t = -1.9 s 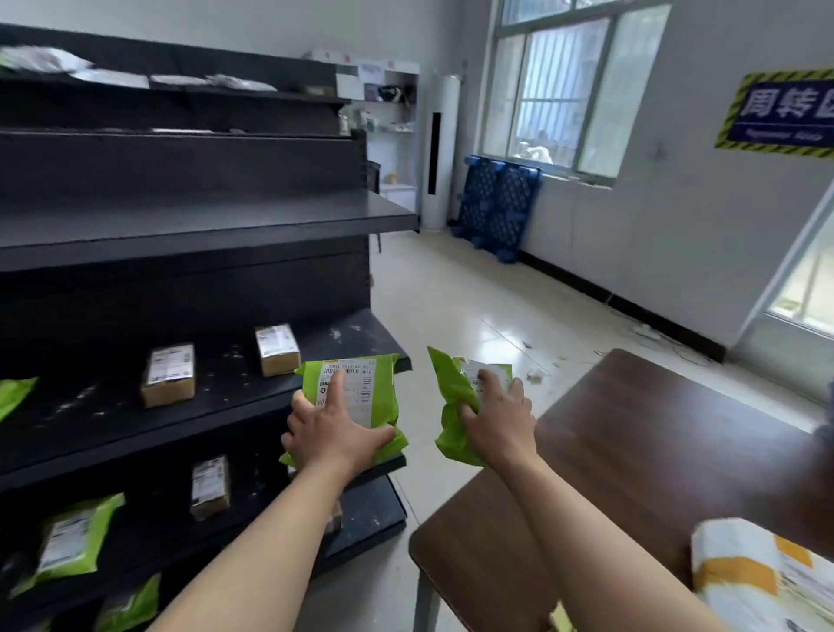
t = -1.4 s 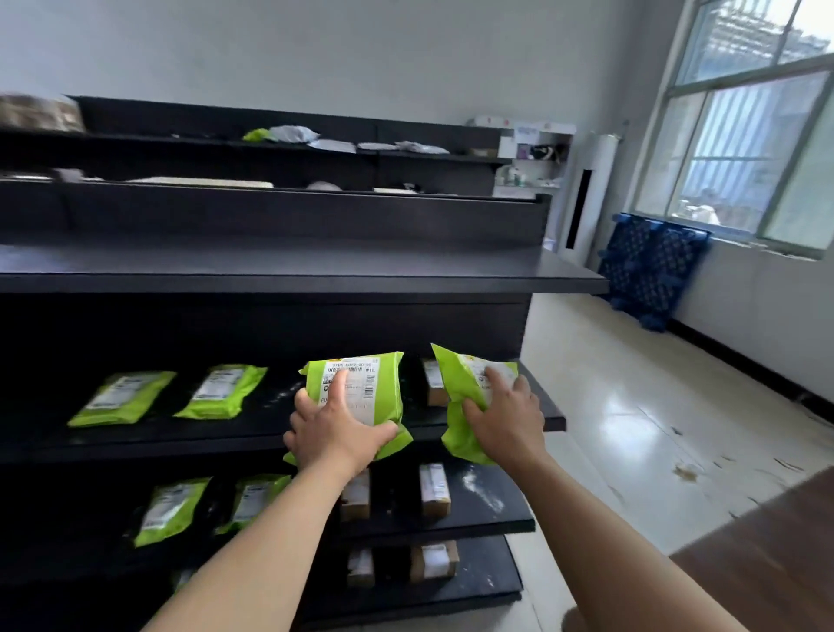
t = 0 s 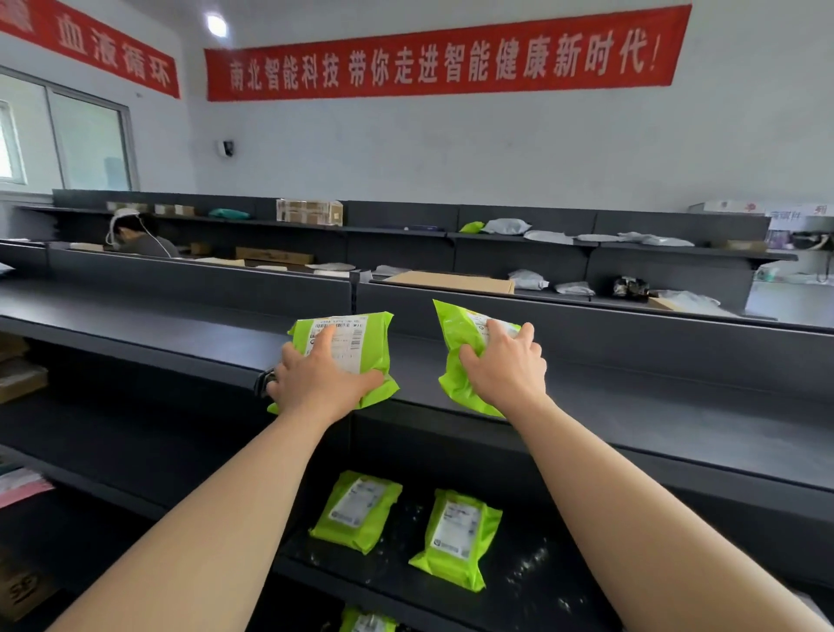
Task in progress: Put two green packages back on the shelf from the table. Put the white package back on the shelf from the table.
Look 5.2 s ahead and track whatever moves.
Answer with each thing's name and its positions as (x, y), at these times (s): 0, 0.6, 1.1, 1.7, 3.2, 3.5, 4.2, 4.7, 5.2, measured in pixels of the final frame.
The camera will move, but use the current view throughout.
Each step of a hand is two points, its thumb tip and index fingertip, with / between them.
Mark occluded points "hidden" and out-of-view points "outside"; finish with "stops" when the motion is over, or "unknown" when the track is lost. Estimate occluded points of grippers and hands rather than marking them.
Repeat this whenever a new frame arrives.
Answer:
green plastic mailer package: (339, 358) (383, 347) (383, 352) (396, 350) stops
green plastic mailer package: (477, 354) (486, 351) (515, 367) (517, 368) hidden hidden hidden hidden hidden
left hand: (381, 370)/(327, 326) (409, 356)/(381, 323) (415, 369)/(385, 335) (414, 360)/(384, 322) unknown
right hand: (469, 346)/(488, 341) (477, 338)/(494, 335) (491, 353)/(519, 342) (490, 359)/(522, 329) unknown

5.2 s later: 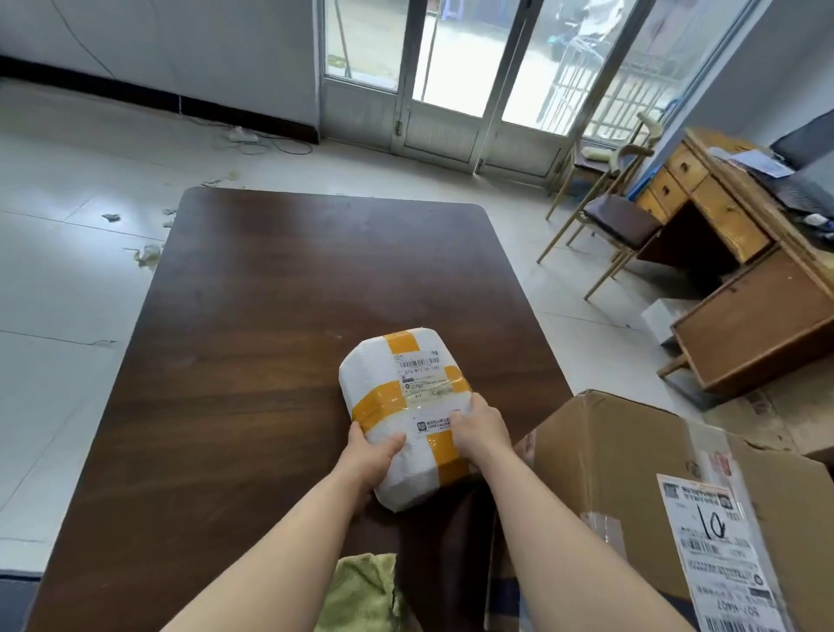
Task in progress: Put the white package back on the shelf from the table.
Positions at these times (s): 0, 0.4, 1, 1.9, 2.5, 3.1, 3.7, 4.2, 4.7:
white foam package with yellow tape: (408, 414) (345, 373) outside hidden hidden hidden hidden hidden hidden
left hand: (401, 429)/(372, 422) (325, 385)/(297, 375) outside unknown
right hand: (458, 410)/(464, 404) (396, 363)/(407, 348) outside/(82, 249) unknown

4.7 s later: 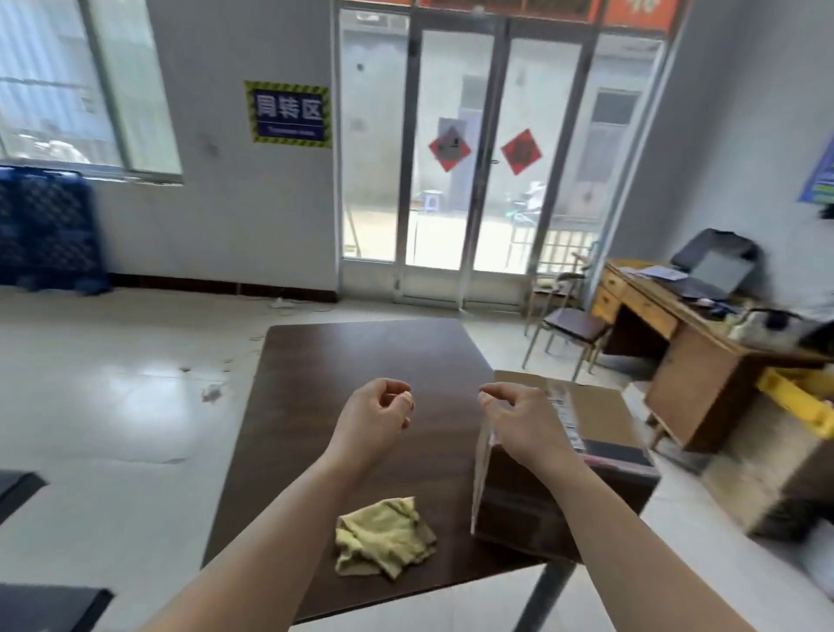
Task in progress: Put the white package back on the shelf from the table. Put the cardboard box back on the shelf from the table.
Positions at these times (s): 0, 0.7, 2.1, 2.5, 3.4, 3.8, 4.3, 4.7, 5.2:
large taped cardboard box: (567, 463) (576, 447) (511, 382) (409, 363) outside outside outside outside outside
left hand: (403, 393)/(411, 391) (520, 422)/(502, 420) (444, 361)/(435, 365) (330, 334)/(307, 338) outside outside outside outside outside
right hand: (479, 392)/(476, 387) (631, 455)/(647, 443) (560, 368)/(582, 350) (461, 330)/(473, 315) (98, 284)/(90, 264) outside outside outside outside

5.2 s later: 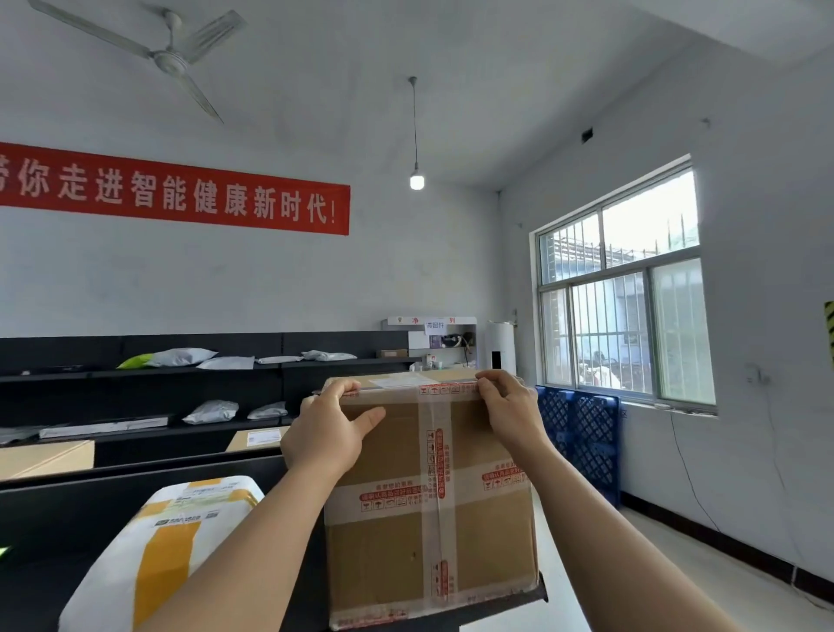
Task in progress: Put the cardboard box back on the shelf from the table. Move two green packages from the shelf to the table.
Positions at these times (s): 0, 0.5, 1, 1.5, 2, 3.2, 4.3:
large taped cardboard box: (430, 495) (423, 483) (422, 474) (425, 452) stops
left hand: (379, 400)/(354, 377) (379, 396)/(356, 376) (375, 392)/(352, 363) (347, 486)/(351, 488) outside unknown
right hand: (482, 378)/(475, 374) (467, 374)/(459, 372) (459, 380)/(462, 360) (433, 467)/(433, 436) outside outside outside

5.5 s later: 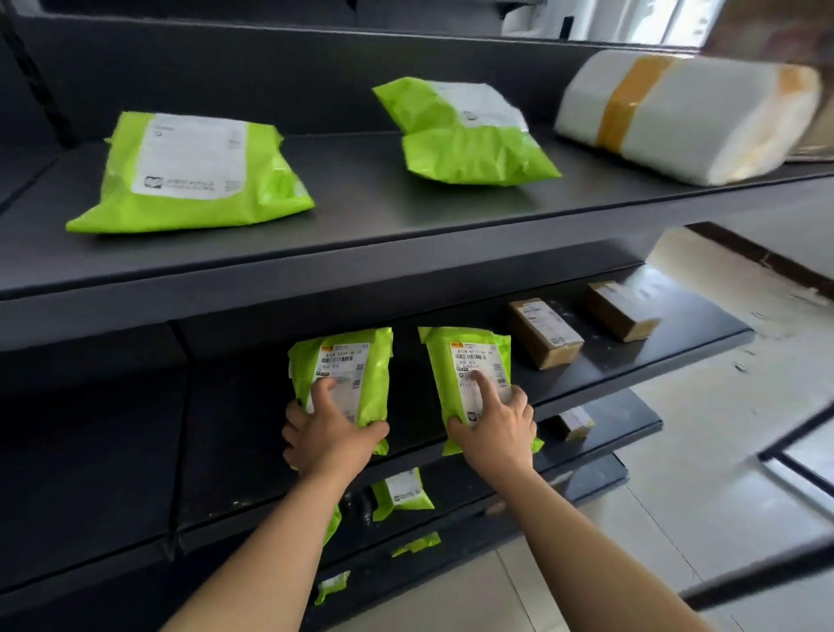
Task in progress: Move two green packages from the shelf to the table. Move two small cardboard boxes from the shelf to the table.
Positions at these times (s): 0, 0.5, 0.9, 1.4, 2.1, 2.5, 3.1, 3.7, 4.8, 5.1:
small green plastic mailer package: (343, 384) (585, 398) outside outside outside outside outside stops
small green plastic mailer package: (474, 384) (743, 452) outside outside outside outside outside stops
left hand: (384, 424)/(333, 384) (629, 455)/(575, 394) outside outside outside outside outside outside (609, 345)/(579, 328) (593, 340)/(555, 324)
right hand: (450, 416)/(473, 371) (710, 479)/(754, 441) outside outside outside outside outside outside (685, 339)/(672, 327) (662, 316)/(654, 299)

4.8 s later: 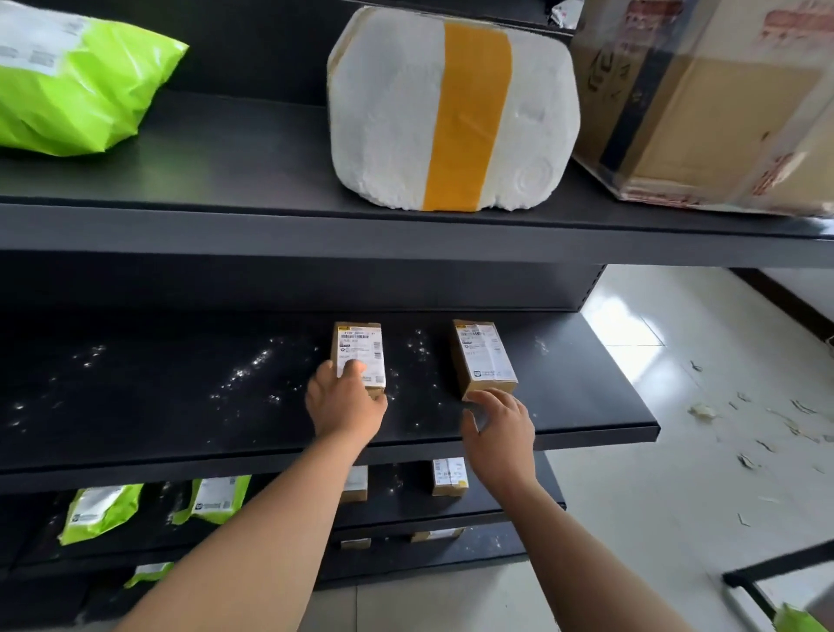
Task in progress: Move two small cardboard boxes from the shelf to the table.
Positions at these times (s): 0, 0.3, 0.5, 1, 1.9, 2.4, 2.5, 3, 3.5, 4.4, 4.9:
small cardboard box with white label: (358, 358) (358, 358) (357, 356) (351, 351) (566, 499) outside outside outside outside outside outside
small cardboard box with white label: (483, 358) (483, 358) (483, 358) (477, 353) (734, 621) outside outside hidden outside outside outside
left hand: (380, 393)/(357, 365) (400, 382)/(362, 353) (389, 383)/(354, 353) (384, 379)/(352, 357) (593, 585)/(561, 529) outside outside outside outside outside outside
right hand: (466, 409)/(467, 389) (479, 373)/(486, 350) (470, 367)/(492, 336) (454, 378)/(479, 341) outside/(786, 620) outside outside unknown

